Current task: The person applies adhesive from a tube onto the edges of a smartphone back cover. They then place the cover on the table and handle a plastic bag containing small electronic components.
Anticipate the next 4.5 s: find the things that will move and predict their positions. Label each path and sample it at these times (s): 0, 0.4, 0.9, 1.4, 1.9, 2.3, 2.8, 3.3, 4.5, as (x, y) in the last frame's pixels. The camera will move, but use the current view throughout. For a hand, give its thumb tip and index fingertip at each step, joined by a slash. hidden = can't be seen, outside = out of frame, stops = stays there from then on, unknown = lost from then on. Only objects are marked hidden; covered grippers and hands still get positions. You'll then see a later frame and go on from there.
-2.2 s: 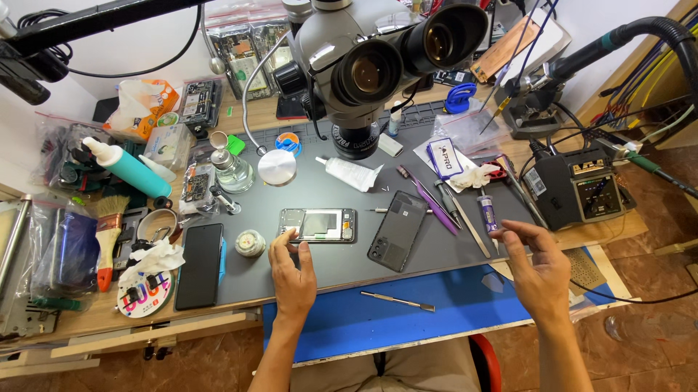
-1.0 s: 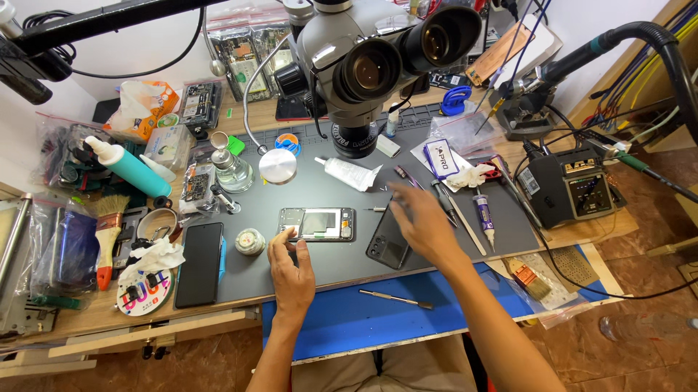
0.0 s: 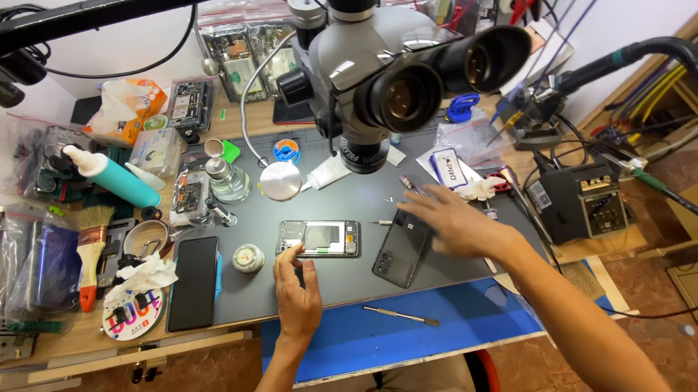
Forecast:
dark smartphone back cover: (404, 248) (403, 258) (400, 258) (405, 256) (373, 234) (380, 225) (297, 205) (293, 200) (293, 200)
white squeeze tube: (327, 173) (327, 173) (327, 171) (320, 154) stops
opened smartphone body: (320, 238) (320, 238) (320, 238) (320, 238) (320, 243) (322, 242) (326, 264) (332, 260) (332, 260)
left hand: (306, 263)/(301, 246) (308, 264)/(303, 247) (322, 197)/(311, 177) (327, 182)/(320, 160) (328, 267)/(316, 213) (327, 262)/(322, 208) (311, 279)/(297, 277) (240, 259)/(241, 251) (263, 264)/(269, 274)
right hand: (442, 235)/(397, 207) (434, 229)/(384, 221) (430, 270)/(406, 219) (424, 281)/(421, 222) (390, 259)/(394, 205) (395, 251)/(404, 196) (316, 221)/(319, 178) (373, 215)/(373, 193) (440, 215)/(449, 210)

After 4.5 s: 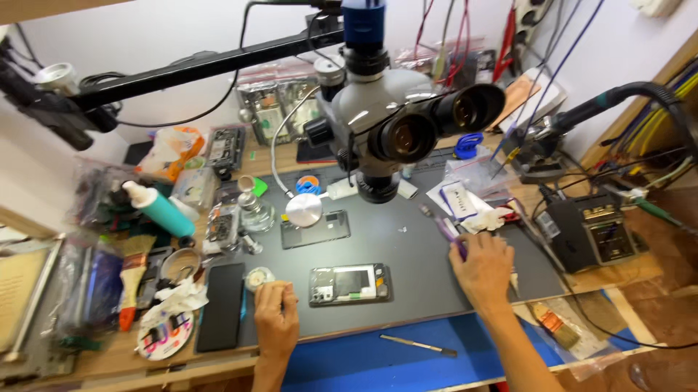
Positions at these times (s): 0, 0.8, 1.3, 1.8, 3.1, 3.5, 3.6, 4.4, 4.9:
large clear zip bag with parts: (478, 175) (478, 175) (484, 171) (486, 196) (394, 252) (388, 254) (388, 254) (384, 261) (386, 259)
left hand: (288, 288)/(292, 299) (293, 288)/(292, 285) (289, 290)/(290, 283) (287, 290)/(289, 284) (346, 271)/(344, 253) (335, 272)/(338, 251) (335, 273)/(337, 251) (333, 278)/(338, 255) (334, 275)/(340, 257)
right hand: (453, 244)/(462, 239) (482, 169)/(502, 167) (507, 151)/(508, 161) (518, 189)/(519, 188) (447, 229)/(426, 219) (433, 234)/(431, 218) (432, 234)/(429, 218) (427, 240)/(423, 237) (433, 238)/(428, 232)

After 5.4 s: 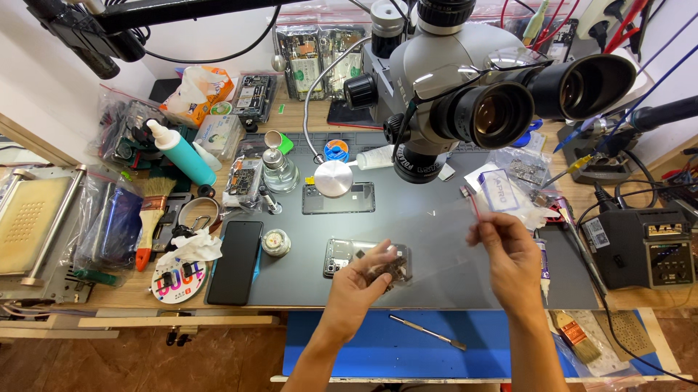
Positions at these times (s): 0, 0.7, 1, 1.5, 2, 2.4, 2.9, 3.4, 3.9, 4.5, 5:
large clear zip bag with parts: (428, 240) (438, 263) (427, 251) (410, 260) (428, 262) (457, 240) (463, 241) (463, 241) (452, 240) (458, 225) (497, 196)
small clear zip bag with circuit board: (523, 167) (523, 167) (523, 167) (523, 167) (513, 162) (535, 166) (525, 194) (367, 267) (289, 248) (292, 250) (294, 252)
left hand: (388, 277)/(395, 255) (374, 272)/(371, 283) (394, 273)/(384, 253) (394, 268)/(406, 246) (423, 271)/(425, 252) (452, 262)/(449, 237) (459, 279)/(427, 236) (361, 268)/(372, 253) (284, 253)/(287, 242) (285, 259)/(289, 247) (285, 259)/(289, 247)
right hand: (484, 226)/(480, 219) (486, 239)/(487, 245) (472, 254)/(476, 247) (440, 277)/(436, 254) (518, 178)/(535, 159) (538, 154)/(549, 162) (540, 192)/(556, 179) (475, 246)/(479, 230) (447, 245)/(480, 225) (466, 228)/(480, 235) (535, 189)/(542, 184)

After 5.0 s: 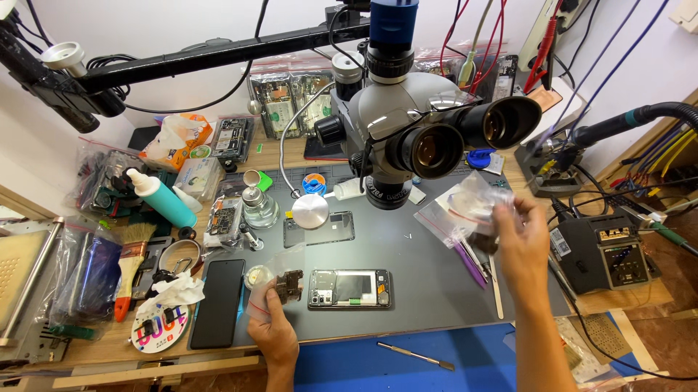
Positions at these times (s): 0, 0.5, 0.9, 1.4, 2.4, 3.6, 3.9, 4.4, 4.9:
large clear zip bag with parts: (464, 215) (442, 216) (442, 216) (459, 200) (508, 180) (478, 299) (447, 280) (451, 280) (463, 313)
small clear zip bag with circuit board: (278, 285) (281, 281) (281, 283) (281, 283) (281, 282) (389, 287) (413, 290) (422, 275) (436, 285)
left hand: (270, 293)/(273, 280) (271, 292)/(276, 280) (270, 293)/(274, 281) (270, 293)/(274, 281) (270, 294)/(274, 281) (367, 288)/(378, 258) (418, 308)/(412, 267) (411, 294)/(412, 262) (421, 278)/(436, 293)
right hand: (495, 206)/(502, 200) (456, 166)/(464, 159) (450, 237)/(456, 220) (473, 210)/(472, 213) (531, 187)/(529, 182) (484, 254)/(470, 249) (471, 252)/(461, 251) (466, 263)/(460, 268) (476, 281)/(464, 280)

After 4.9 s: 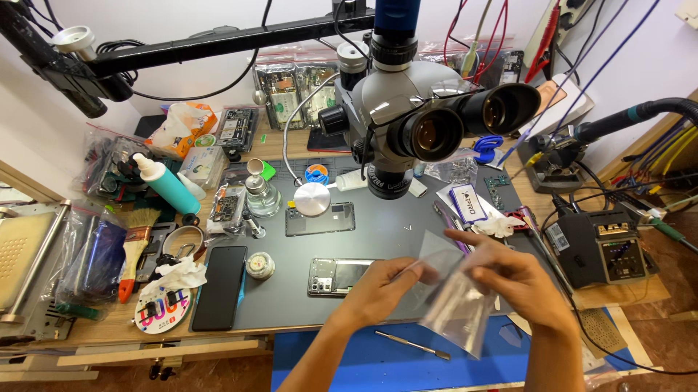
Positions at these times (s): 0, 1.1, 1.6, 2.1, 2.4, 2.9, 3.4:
large clear zip bag with parts: (460, 299) (480, 233) (429, 243) (439, 274) (449, 286) (473, 197) (468, 177)
small clear zip bag with circuit board: (434, 270) (420, 278) (437, 292) (434, 286) (442, 293) (468, 199) (468, 180)
left hand: (420, 264)/(435, 280) (407, 268)/(424, 250) (429, 278)/(446, 261) (425, 274)/(416, 264) (428, 280)/(424, 270) (343, 262)/(342, 247) (289, 275)/(291, 264)
right hand: (474, 269)/(462, 268) (496, 239)/(495, 221) (455, 259)/(457, 232) (455, 279)/(458, 281) (458, 277)/(462, 271) (486, 199)/(486, 197) (474, 167)/(494, 158)

